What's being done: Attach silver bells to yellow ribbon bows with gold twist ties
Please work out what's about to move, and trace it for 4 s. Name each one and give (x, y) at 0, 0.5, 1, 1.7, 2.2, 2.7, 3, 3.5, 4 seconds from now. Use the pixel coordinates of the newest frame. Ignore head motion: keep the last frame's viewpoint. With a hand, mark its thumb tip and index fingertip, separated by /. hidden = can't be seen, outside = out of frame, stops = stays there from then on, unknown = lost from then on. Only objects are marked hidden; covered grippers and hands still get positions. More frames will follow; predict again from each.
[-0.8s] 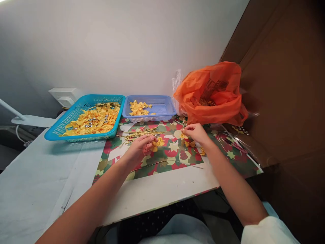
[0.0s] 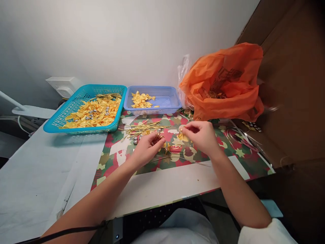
bunch of yellow ribbon bows: (164, 146) (176, 154) (180, 151) (178, 142) (160, 138) (168, 144) (172, 150) (173, 150) (168, 147)
yellow ribbon bow with tie loop: (181, 136) (182, 156) (199, 165) hidden hidden hidden hidden hidden hidden
yellow ribbon bow with tie loop: (196, 140) (196, 140) (196, 140) (197, 139) (198, 139) (175, 143) hidden hidden hidden
yellow ribbon bow with tie loop: (210, 147) (210, 147) (210, 147) (210, 147) (210, 147) (210, 147) (209, 147) (177, 144) hidden
left hand: (167, 141)/(164, 145) (177, 142)/(175, 143) (182, 163)/(184, 160) (179, 142)/(178, 137) (163, 129)/(158, 124) (172, 136)/(169, 133) (174, 141)/(171, 136) (174, 139)/(172, 136) (171, 137)/(169, 134)
right hand: (181, 129)/(182, 135) (183, 150)/(187, 158) (195, 153)/(197, 163) (183, 140)/(182, 138) (191, 139)/(192, 143) (168, 141)/(166, 141) (198, 148)/(198, 146) (175, 139)/(174, 142) (170, 140)/(170, 144)

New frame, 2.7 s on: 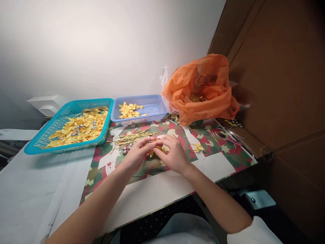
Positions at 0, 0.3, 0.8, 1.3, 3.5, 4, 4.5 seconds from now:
bunch of yellow ribbon bows: (155, 150) (159, 155) (161, 155) (156, 153) (149, 141) (148, 142) (149, 139)
yellow ribbon bow with tie loop: (198, 148) (197, 147) (166, 148) hidden hidden hidden hidden
yellow ribbon bow with tie loop: hidden hidden hidden hidden hidden (199, 81) (163, 130)
left hand: (157, 142)/(156, 140) (159, 146)/(157, 142) (159, 145)/(159, 142) (157, 143)/(156, 140) (146, 137)/(140, 135) (145, 138)/(140, 135) (147, 139)/(145, 132)
right hand: (155, 147)/(153, 147) (186, 149)/(185, 148) (161, 144)/(161, 148) (158, 146)/(158, 150) (193, 97)/(190, 97) (202, 73)/(201, 76) (163, 119)/(163, 117)

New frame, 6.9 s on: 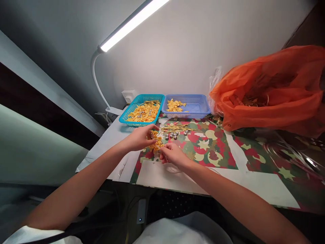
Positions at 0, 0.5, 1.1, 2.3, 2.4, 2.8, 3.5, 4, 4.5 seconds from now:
bunch of yellow ribbon bows: (156, 144) (162, 152) (159, 153) (157, 154) (157, 154) (157, 154) (156, 154) (154, 154) (153, 154)
thin pale string: (170, 165) (213, 167) (213, 168) (212, 166) (213, 166) hidden hidden (207, 166) (191, 159)
left hand: (156, 141)/(159, 132) (165, 148)/(167, 138) (155, 149)/(159, 145) (151, 149)/(154, 144) (151, 150)/(154, 144) (148, 150)/(153, 144) (154, 154)/(153, 146) (148, 149)/(150, 143) (149, 149)/(149, 141)
right hand: (159, 149)/(162, 153) (162, 147)/(166, 152) (159, 149)/(163, 152) (162, 155)/(163, 159) (164, 155)/(165, 158) (166, 155)/(170, 158) (161, 155)/(164, 159) (160, 154)/(161, 157) (158, 152)/(160, 155)

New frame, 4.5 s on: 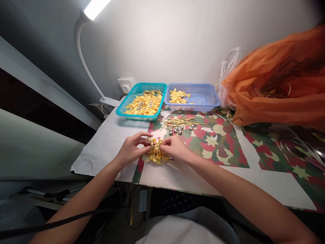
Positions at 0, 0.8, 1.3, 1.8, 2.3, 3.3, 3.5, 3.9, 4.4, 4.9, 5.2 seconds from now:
bunch of yellow ribbon bows: (157, 151) (158, 151) (159, 151) (167, 140) (190, 151) (197, 150) (197, 149) (192, 150) (194, 146) stops
thin pale string: (199, 158) (174, 147) (180, 147) (183, 136) (180, 148) (205, 141) (209, 139) (209, 136) (202, 131) (206, 117) (198, 110)
left hand: (152, 147)/(152, 138) (142, 147)/(141, 152) (139, 143)/(137, 147) (135, 125)/(128, 129) (181, 150)/(175, 149) (184, 133)/(179, 136) (177, 129)/(174, 137) (171, 126)/(168, 136) (198, 119)/(202, 125) (213, 123)/(209, 126) (200, 123)/(197, 122)
right hand: (162, 149)/(165, 152) (184, 149)/(191, 155) (198, 146)/(204, 154) (208, 136)/(213, 146) (204, 141)/(205, 138) (205, 142)/(208, 137) (222, 125)/(225, 135) (231, 120)/(237, 135) (214, 118)/(223, 128) (238, 101)/(234, 108) (261, 97)/(265, 93)

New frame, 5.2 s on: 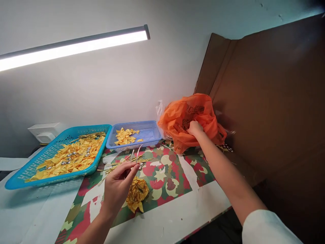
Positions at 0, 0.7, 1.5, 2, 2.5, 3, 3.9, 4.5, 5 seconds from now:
thin pale string: (138, 153) (144, 152) hidden hidden (153, 170) (153, 173) (153, 170) (158, 175) (164, 178)
yellow ribbon bow with tie loop: hidden hidden (161, 168) (163, 168) (157, 174) (149, 186) hidden hidden hidden
left hand: (140, 167)/(139, 165) (139, 170)/(141, 166) (145, 171)/(148, 167) (145, 170)/(147, 168) (150, 173)/(151, 172) (140, 176)/(144, 163) (91, 181)/(94, 174) (112, 216)/(111, 215) (99, 215)/(101, 212)

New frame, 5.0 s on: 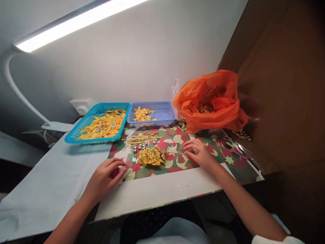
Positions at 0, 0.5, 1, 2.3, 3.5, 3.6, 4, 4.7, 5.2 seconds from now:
small cluster of yellow bows with gold ties: hidden hidden hidden (196, 131) (188, 115) (186, 115) (188, 117) (192, 119) (205, 150)
left hand: (125, 170)/(125, 168) (126, 142)/(128, 140) (124, 145)/(130, 141) (205, 133)/(200, 135) (185, 107)/(186, 113) (182, 105)/(181, 112) (190, 115)/(190, 113) (195, 123)/(192, 115) (210, 151)/(205, 150)
right hand: (187, 150)/(185, 151) (201, 108)/(203, 106) (197, 107)/(198, 104) (199, 127)/(196, 129) (191, 119)/(193, 117) (191, 119)/(193, 117) (192, 119)/(190, 118) (200, 116)/(194, 115) (238, 151)/(238, 149)

